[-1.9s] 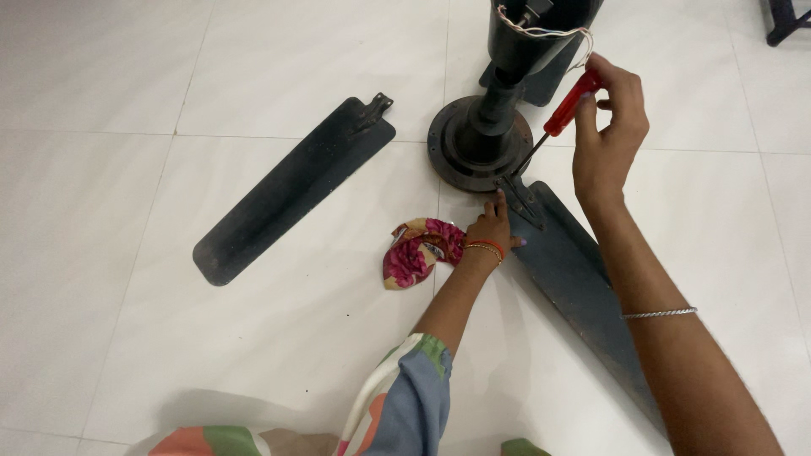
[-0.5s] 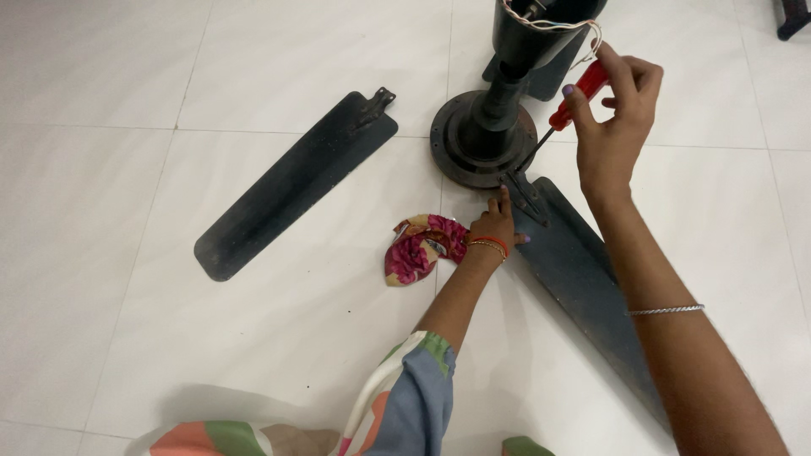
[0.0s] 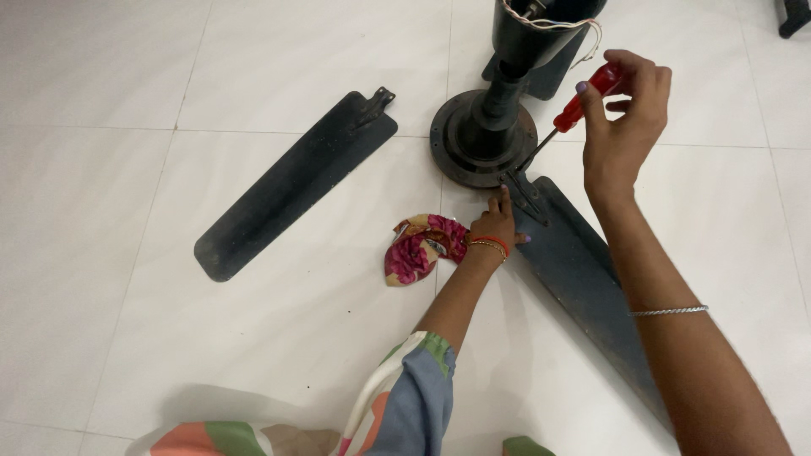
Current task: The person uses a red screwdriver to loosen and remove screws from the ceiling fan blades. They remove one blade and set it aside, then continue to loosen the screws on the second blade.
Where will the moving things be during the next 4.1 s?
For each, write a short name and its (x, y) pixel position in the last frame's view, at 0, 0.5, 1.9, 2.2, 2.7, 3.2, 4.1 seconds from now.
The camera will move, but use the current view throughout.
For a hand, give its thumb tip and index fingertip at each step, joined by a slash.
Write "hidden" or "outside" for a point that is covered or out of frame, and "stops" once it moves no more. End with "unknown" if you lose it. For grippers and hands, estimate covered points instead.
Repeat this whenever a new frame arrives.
right hand: (585, 88)/(608, 56) (601, 79)/(603, 50) (594, 93)/(607, 54) (607, 87)/(608, 52) (593, 85)/(608, 56) (587, 79)/(606, 42) (592, 81)/(620, 34)

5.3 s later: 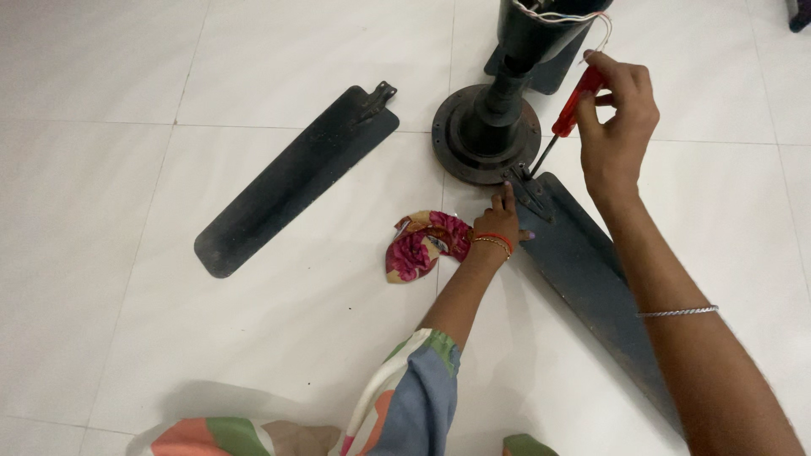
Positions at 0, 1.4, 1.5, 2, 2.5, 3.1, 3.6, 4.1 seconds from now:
red-handled screwdriver: (569, 117) (510, 153) (512, 157) (529, 167) (611, 127) (588, 125) (579, 124) (572, 122)
small dark screw: (527, 176) (440, 200) (441, 205) (458, 228) hidden hidden hidden hidden
left hand: (534, 239)/(506, 182) (441, 236)/(441, 219) (442, 230)/(441, 218) (461, 236)/(458, 227) (511, 215)/(491, 179) (524, 225)/(502, 173) stops
right hand: (592, 94)/(588, 59) (549, 135)/(553, 102) (552, 138)/(554, 105) (571, 144)/(571, 111) (665, 122)/(689, 78) (615, 109)/(638, 74) (607, 111)/(624, 72) (600, 110)/(612, 74)

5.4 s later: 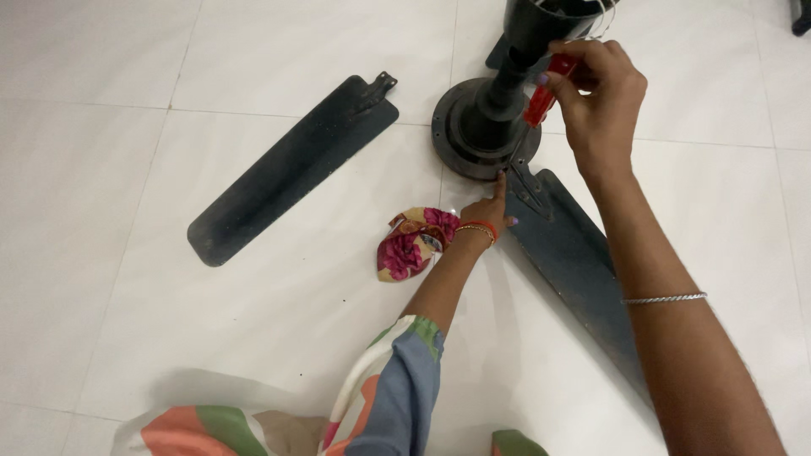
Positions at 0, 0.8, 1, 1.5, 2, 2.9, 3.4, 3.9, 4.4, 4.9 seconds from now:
red-handled screwdriver: (539, 106) (551, 113) (543, 112) (537, 112) (551, 124) (553, 118) (553, 116) (552, 117) (537, 114) (537, 110)
right hand: (541, 75)/(551, 47) (550, 85)/(567, 61) (541, 83)/(570, 56) (550, 93)/(548, 60) (547, 102)/(579, 69) (567, 97)/(581, 48) (556, 93)/(582, 69) (555, 93)/(578, 51) (546, 98)/(530, 67) (543, 98)/(542, 51)

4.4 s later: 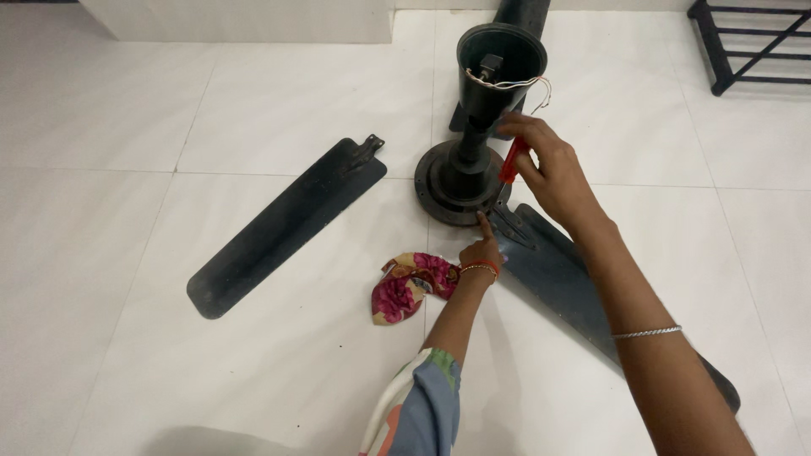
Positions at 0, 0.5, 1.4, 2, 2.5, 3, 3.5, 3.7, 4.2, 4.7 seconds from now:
left hand: (504, 259)/(476, 212) (506, 260)/(478, 213) (505, 258)/(478, 212) (503, 260)/(472, 214) (503, 256)/(485, 227) (499, 256)/(492, 215) stops
right hand: (517, 153)/(502, 129) (515, 153)/(511, 118) (510, 149)/(514, 122) (508, 150)/(514, 121) (509, 149)/(514, 128) (517, 144)/(523, 123) (505, 145)/(507, 119) (522, 148)/(525, 115) (518, 154)/(526, 125) (518, 149)/(522, 128)

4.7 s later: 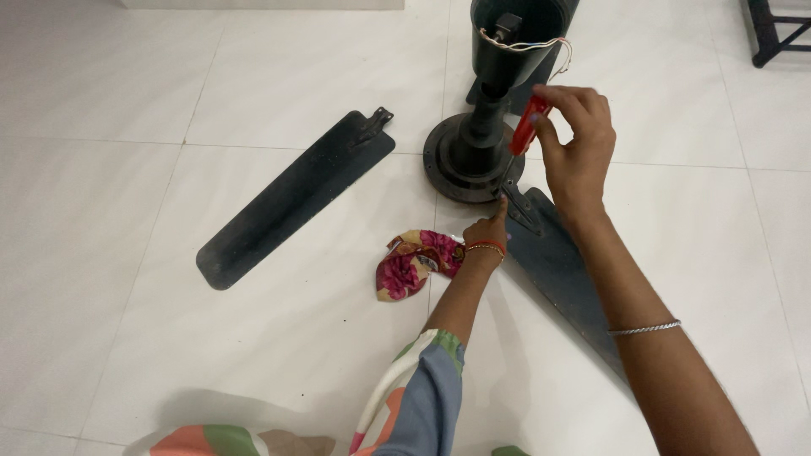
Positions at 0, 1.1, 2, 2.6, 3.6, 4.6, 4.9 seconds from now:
right hand: (529, 120)/(534, 97) (528, 117)/(539, 94) (530, 114)/(539, 94) (547, 116)/(546, 90) (538, 120)/(540, 83) (526, 115)/(533, 88) (545, 114)/(544, 82)

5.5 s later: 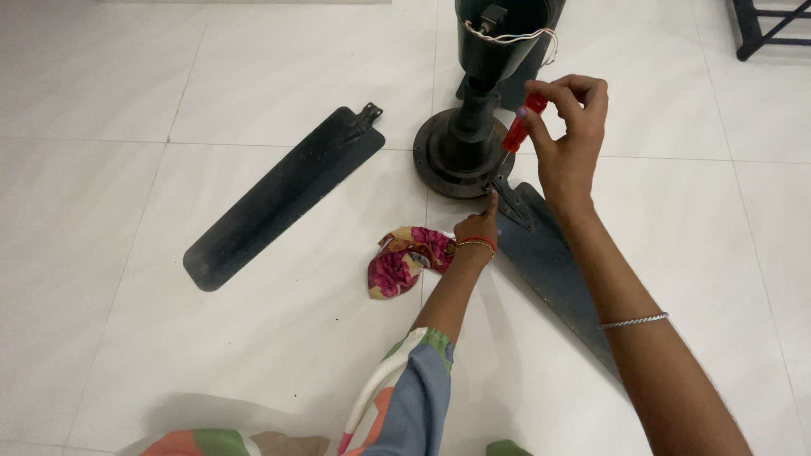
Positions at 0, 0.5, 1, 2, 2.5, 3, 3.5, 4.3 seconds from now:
red-handled screwdriver: (514, 137) (517, 136) (522, 131) (520, 135) (523, 138) (518, 138) (544, 140) (607, 163)
left hand: (490, 227)/(495, 189) (494, 229)/(495, 189) (494, 228)/(495, 188) (492, 229)/(495, 191) (490, 228)/(495, 188) (496, 231)/(495, 191) (500, 234)/(494, 191) (482, 184)/(485, 180)
right hand: (522, 109)/(528, 83) (529, 106)/(534, 81) (540, 109)/(552, 73) (532, 113)/(536, 81) (531, 121)/(537, 80) (526, 128)/(526, 99) (573, 125)/(577, 93) (667, 167)/(694, 136)

